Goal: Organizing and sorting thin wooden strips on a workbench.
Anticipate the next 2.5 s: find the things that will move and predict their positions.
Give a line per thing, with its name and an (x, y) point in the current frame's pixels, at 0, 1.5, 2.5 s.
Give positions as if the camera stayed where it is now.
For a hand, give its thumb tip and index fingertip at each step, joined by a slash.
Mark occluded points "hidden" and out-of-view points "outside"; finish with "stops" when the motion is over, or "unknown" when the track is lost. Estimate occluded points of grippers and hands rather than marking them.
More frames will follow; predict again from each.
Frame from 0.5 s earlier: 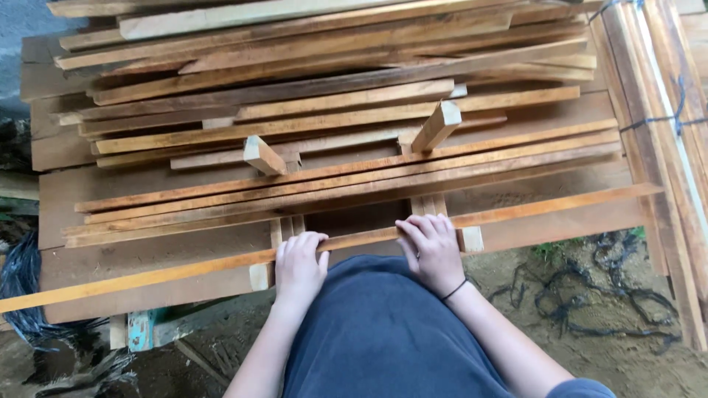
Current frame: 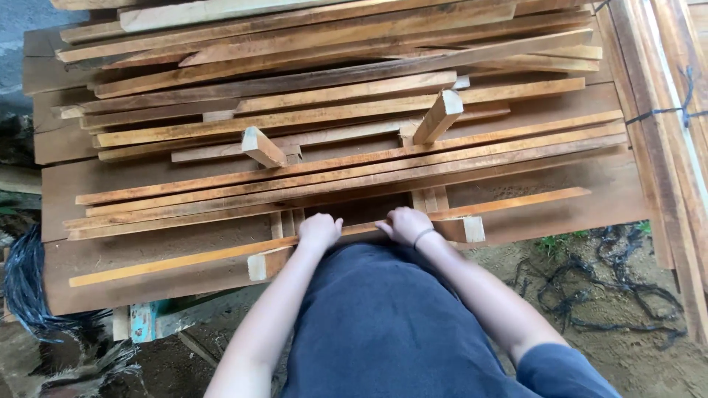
left hand: (341, 221)/(327, 229) (332, 217)/(331, 198) (338, 218)/(327, 202)
right hand: (382, 225)/(391, 222) (379, 210)/(383, 190) (377, 210)/(387, 192)

